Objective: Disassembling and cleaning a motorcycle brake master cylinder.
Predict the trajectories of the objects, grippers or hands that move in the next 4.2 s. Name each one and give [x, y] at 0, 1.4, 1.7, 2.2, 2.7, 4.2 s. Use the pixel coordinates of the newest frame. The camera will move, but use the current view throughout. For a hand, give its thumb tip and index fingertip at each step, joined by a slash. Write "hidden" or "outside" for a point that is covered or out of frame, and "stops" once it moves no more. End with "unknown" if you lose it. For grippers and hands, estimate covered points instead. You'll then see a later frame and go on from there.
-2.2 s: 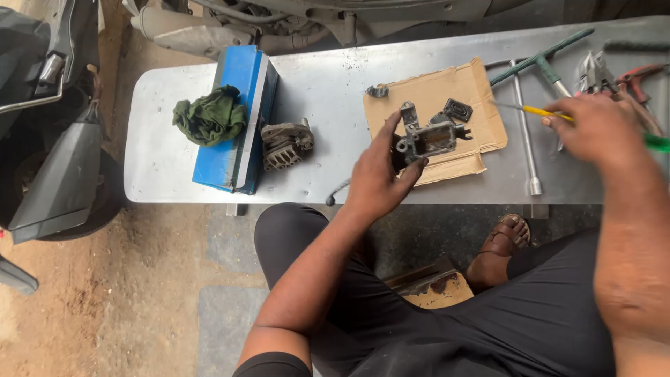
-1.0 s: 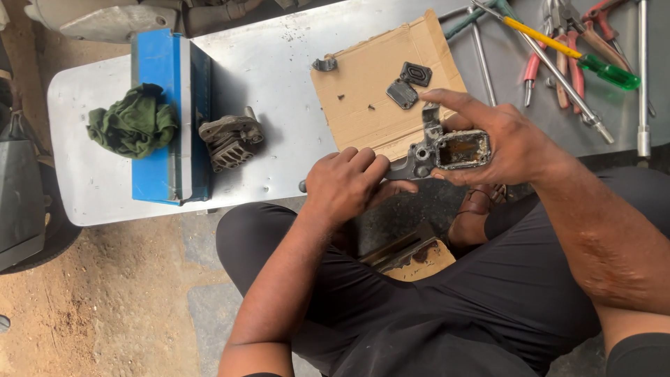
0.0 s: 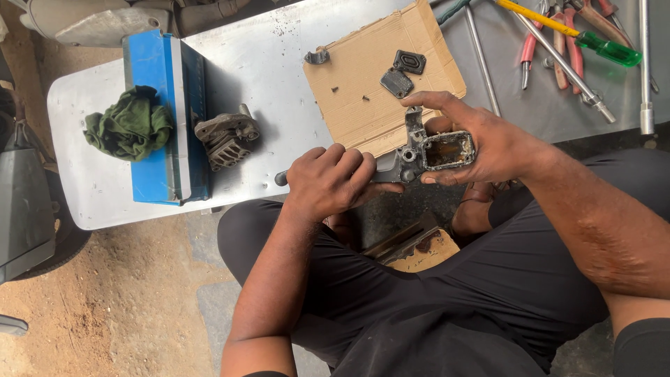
black brake master cylinder with lever: [422, 154] [423, 105] [429, 140] [404, 160] [401, 152] [324, 154]
left hand: [397, 186]/[361, 164] [404, 161]/[378, 157] [376, 157]/[378, 169] [363, 155]/[405, 108] [370, 141]/[375, 109] [287, 123]/[304, 95]
right hand: [426, 187]/[407, 102] [454, 160]/[446, 61] [460, 140]/[444, 91] [427, 165]/[414, 103] [409, 137]/[412, 102] [544, 61]/[561, 44]

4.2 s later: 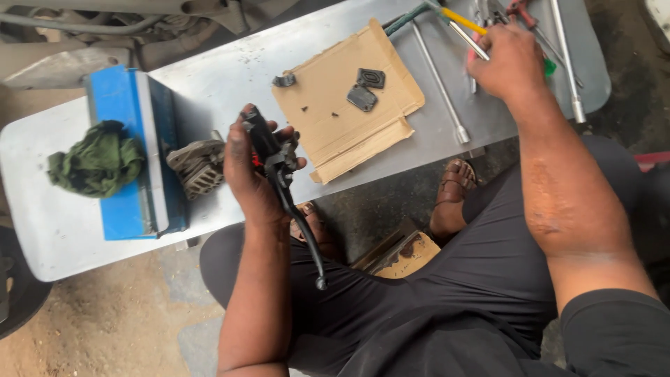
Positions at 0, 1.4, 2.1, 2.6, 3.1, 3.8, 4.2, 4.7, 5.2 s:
black brake master cylinder with lever: [276, 162] [307, 160] [279, 179] [270, 182] [307, 167] [300, 170] [299, 163] [288, 165] [268, 157]
yellow screwdriver with green handle: [471, 25] [471, 25] [471, 25] [471, 25] [471, 25] [471, 25] [471, 25] [454, 66] [487, 102]
T-handle socket wrench with green grip: [471, 42] [343, 238] [363, 205] [448, 12] [449, 103] [534, 55] outside [477, 21] [477, 21]
left hand: [232, 133]/[250, 106] [256, 135]/[286, 100] [212, 162]/[261, 129] [211, 176]/[252, 117] [262, 141]/[293, 125] [241, 141]/[288, 116] [239, 133]/[285, 112] [224, 136]/[275, 118] [206, 131]/[255, 114]
right hand: [473, 60]/[484, 44] [463, 151]/[441, 124] [404, 160]/[408, 147] [545, 109]/[553, 88] [521, 107]/[518, 95] [557, 18]/outside [492, 3]/outside [496, 106]/[500, 53] [553, 125]/[547, 111]

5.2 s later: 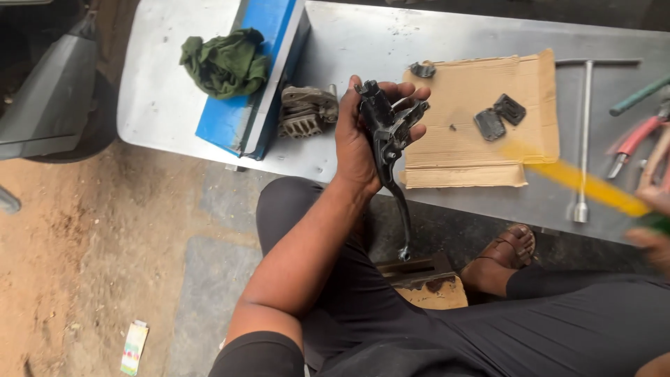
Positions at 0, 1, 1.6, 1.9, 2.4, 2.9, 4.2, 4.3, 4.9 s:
black brake master cylinder with lever: [387, 136] [393, 143] [401, 150] [398, 149] [401, 150] [404, 157] [407, 154] [407, 154] [412, 158]
yellow screwdriver with green handle: [597, 188] [539, 212] [567, 235] [563, 234] [548, 232] [571, 165] [573, 177] [572, 184] [584, 194]
left hand: [347, 83]/[399, 91] [357, 98]/[402, 96] [372, 97]/[415, 106] [371, 98]/[414, 110] [368, 101]/[412, 112] [369, 108]/[413, 119] [373, 108]/[417, 119] [373, 108]/[417, 119] [376, 110]/[419, 126]
right hand: [634, 241]/[635, 225] [586, 250]/[589, 226] [621, 247]/[600, 217] unknown

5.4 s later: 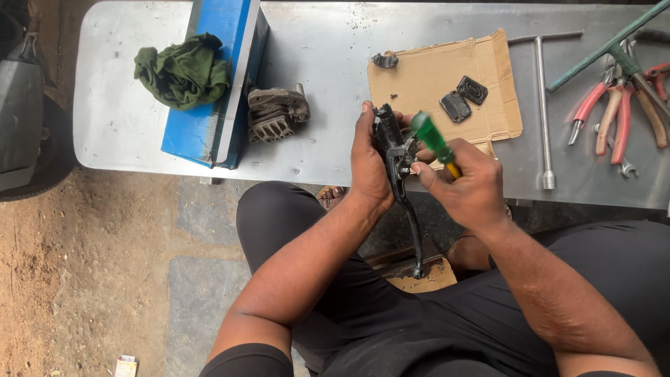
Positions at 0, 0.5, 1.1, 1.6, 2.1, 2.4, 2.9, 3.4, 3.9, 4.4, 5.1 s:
black brake master cylinder with lever: [396, 153] [379, 145] [399, 163] [403, 164] [407, 169] [407, 169] [407, 168] [409, 170] [413, 170] [413, 170] [360, 138]
yellow screwdriver with green handle: [452, 168] [471, 138] [458, 168] [459, 165] [458, 166] [459, 169] [454, 167] [456, 168] [451, 169] [450, 168] [577, 168]
left hand: [361, 107]/[402, 119] [341, 102]/[382, 111] [369, 107]/[406, 121] [377, 109]/[412, 122] [382, 110]/[419, 126] [384, 111]/[421, 129] [389, 116]/[412, 126] [391, 121]/[416, 133] [394, 120]/[416, 135] [393, 124]/[414, 141] [319, 93]/[375, 89]
right hand: [418, 166]/[425, 154] [453, 136]/[457, 125] [419, 176]/[424, 142] [423, 176]/[430, 141] [426, 176]/[434, 146] [423, 178]/[434, 149] [416, 181]/[429, 152] [421, 182]/[428, 157] [421, 179]/[430, 150] [423, 181]/[432, 153] [577, 203]/[543, 184]

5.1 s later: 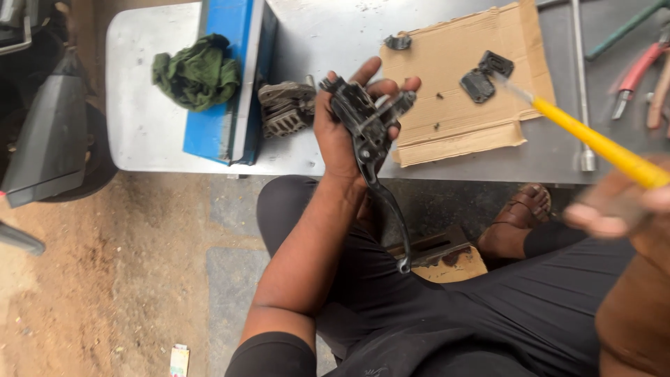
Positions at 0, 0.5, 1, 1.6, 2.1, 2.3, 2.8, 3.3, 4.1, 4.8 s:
black brake master cylinder with lever: [367, 126] [329, 104] [328, 99] [325, 98] [327, 98] [325, 100] [370, 126] [429, 160] [433, 162] [432, 165]
yellow screwdriver with green handle: [607, 149] [450, 154] [432, 178] [379, 186] [372, 194] [369, 192] [479, 149] [460, 173] [468, 163] [463, 166]
left hand: [323, 81]/[380, 72] [276, 82]/[311, 71] [271, 81]/[306, 69] [272, 94]/[289, 73] [278, 102]/[296, 74] [272, 99]/[293, 75] [328, 84]/[367, 89] [415, 111]/[444, 132] stops
right hand: [607, 190]/[564, 169] [482, 205]/[475, 157] [468, 219]/[449, 177] [400, 245]/[388, 189] [383, 256]/[378, 196] [384, 249]/[381, 188] [466, 189]/[466, 175] [445, 192]/[444, 160] [445, 180]/[449, 148] [446, 178]/[444, 150]

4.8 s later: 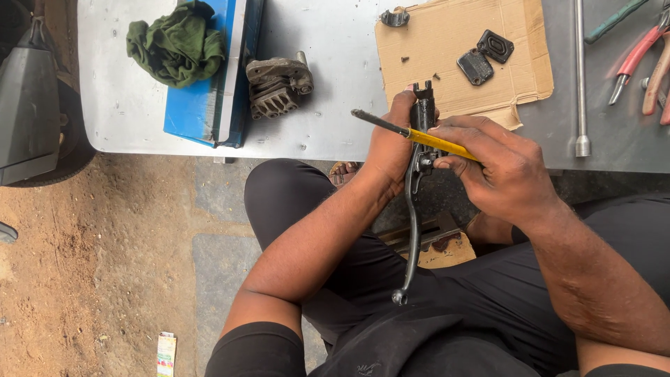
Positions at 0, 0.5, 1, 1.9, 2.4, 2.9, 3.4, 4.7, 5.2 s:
black brake master cylinder with lever: [423, 149] [419, 137] [427, 180] [428, 171] [430, 152] [429, 151] [426, 152] [423, 152] [418, 156]
yellow screwdriver with green handle: [455, 149] [457, 148] [467, 252] [465, 243] [458, 185] [492, 157] [501, 118] [480, 171] [453, 201]
left hand: [406, 89]/[435, 114] [401, 89]/[433, 111] [417, 124]/[449, 152] [417, 106]/[452, 135] [406, 94]/[441, 121] [403, 88]/[446, 120] [400, 91]/[444, 123] [391, 90]/[442, 118] [386, 92]/[434, 118]
right hand: [438, 162]/[435, 131] [434, 163]/[436, 130] [426, 207]/[455, 193] [431, 197]/[449, 163] [443, 151]/[455, 128] [456, 136]/[454, 121] [462, 139]/[456, 129] [453, 146]/[461, 130] [433, 166]/[442, 146]

